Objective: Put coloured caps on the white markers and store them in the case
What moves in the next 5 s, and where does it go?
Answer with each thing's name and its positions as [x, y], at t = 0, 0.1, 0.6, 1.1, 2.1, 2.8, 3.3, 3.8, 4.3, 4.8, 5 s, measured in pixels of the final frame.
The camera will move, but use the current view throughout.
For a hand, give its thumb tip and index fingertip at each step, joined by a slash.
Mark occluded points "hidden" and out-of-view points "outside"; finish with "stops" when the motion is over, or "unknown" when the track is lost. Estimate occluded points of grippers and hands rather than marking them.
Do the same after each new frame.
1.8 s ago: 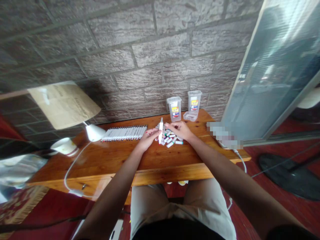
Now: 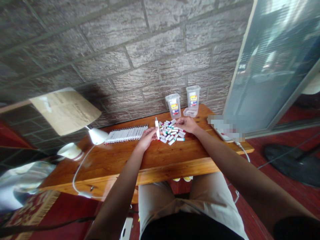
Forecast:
white marker with red tip: [157, 129] [157, 128] [157, 128] [158, 129] [158, 128] [161, 130] [165, 127] [175, 123] [174, 117] [178, 117] [178, 117]
left hand: [158, 128]/[159, 130] [158, 128]/[159, 130] [158, 128]/[159, 130] [159, 128]/[159, 130] [159, 130]/[161, 129] [162, 133]/[163, 131] [161, 132]/[164, 132] [161, 131]/[162, 129] [163, 133]/[161, 131] stops
right hand: [174, 126]/[176, 126] [174, 126]/[176, 126] [174, 128]/[175, 129] [173, 128]/[175, 130] [167, 125]/[168, 127] [165, 132]/[162, 126] [166, 125]/[165, 127] [171, 119]/[172, 119] [172, 120]/[170, 115] [169, 123]/[167, 121] [169, 124]/[168, 123]

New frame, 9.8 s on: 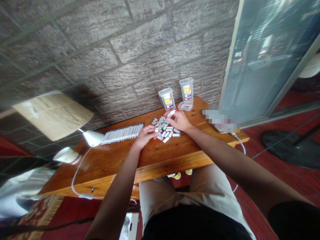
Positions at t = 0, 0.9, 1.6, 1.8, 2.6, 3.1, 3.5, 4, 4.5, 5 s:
white marker with red tip: [171, 113] [176, 108] [175, 110] [175, 111] [176, 110] [172, 112] [171, 116] [171, 109] [169, 113] [167, 117]
left hand: [160, 133]/[156, 131] [156, 127]/[157, 128] [156, 128]/[157, 127] [156, 129]/[157, 128] [158, 130]/[158, 129] stops
right hand: [165, 117]/[164, 118] [166, 109]/[167, 117] [165, 115]/[165, 118] [165, 116]/[166, 118] [164, 112]/[166, 118] [163, 115]/[164, 113] [165, 118]/[163, 114] [162, 117]/[163, 120] [160, 121]/[161, 123] [159, 126]/[157, 125]

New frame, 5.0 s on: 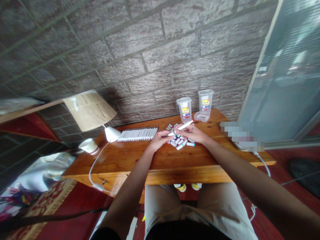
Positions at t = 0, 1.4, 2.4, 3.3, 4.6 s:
white marker with red tip: [185, 125] [190, 120] [187, 123] [189, 123] [184, 123]
left hand: [175, 138]/[174, 135] [175, 138]/[173, 135] [175, 140]/[173, 136] [173, 135]/[170, 134] [168, 133]/[167, 134]
right hand: [176, 132]/[173, 131] [180, 125]/[182, 130] [179, 129]/[180, 131] [180, 128]/[179, 127] [182, 126]/[180, 123]

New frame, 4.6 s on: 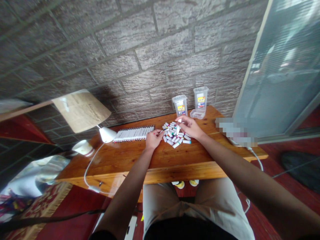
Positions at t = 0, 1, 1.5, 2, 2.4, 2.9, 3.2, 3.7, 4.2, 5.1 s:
white marker with red tip: [179, 121] [176, 131] [178, 138] [174, 144] [172, 143] [175, 142] [182, 148] [186, 160] [174, 167] [173, 168]
left hand: [164, 132]/[163, 132] [168, 129]/[169, 133] [161, 125]/[164, 135] [168, 131]/[164, 141] stops
right hand: [177, 124]/[176, 121] [177, 130]/[181, 127] [178, 136]/[172, 132] [174, 137]/[169, 132] [172, 139]/[168, 132] [177, 144]/[174, 134] [184, 157]/[180, 147] [183, 179]/[187, 167] [175, 192]/[166, 161] [174, 193]/[164, 164]

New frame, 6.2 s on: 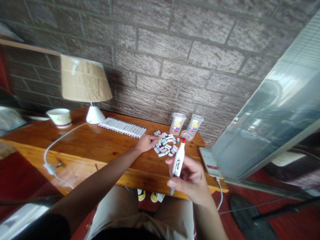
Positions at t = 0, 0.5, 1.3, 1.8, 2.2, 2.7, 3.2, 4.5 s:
white marker with red tip: [178, 165] [178, 163] [181, 162] [167, 131] [161, 135] [159, 139] stops
left hand: [160, 138]/[152, 146] [160, 139]/[153, 146] [159, 139]/[153, 146] [158, 132]/[158, 138] [161, 138]/[162, 138] [159, 139]/[162, 139] [158, 140]/[161, 140] [161, 143]/[162, 140]
right hand: [165, 185]/[167, 163] [165, 183]/[166, 167] [163, 187]/[167, 171] [161, 135]/[162, 136] [156, 142]/[154, 141] [163, 152]/[162, 150] [165, 152]/[163, 150] [171, 141]/[170, 137]

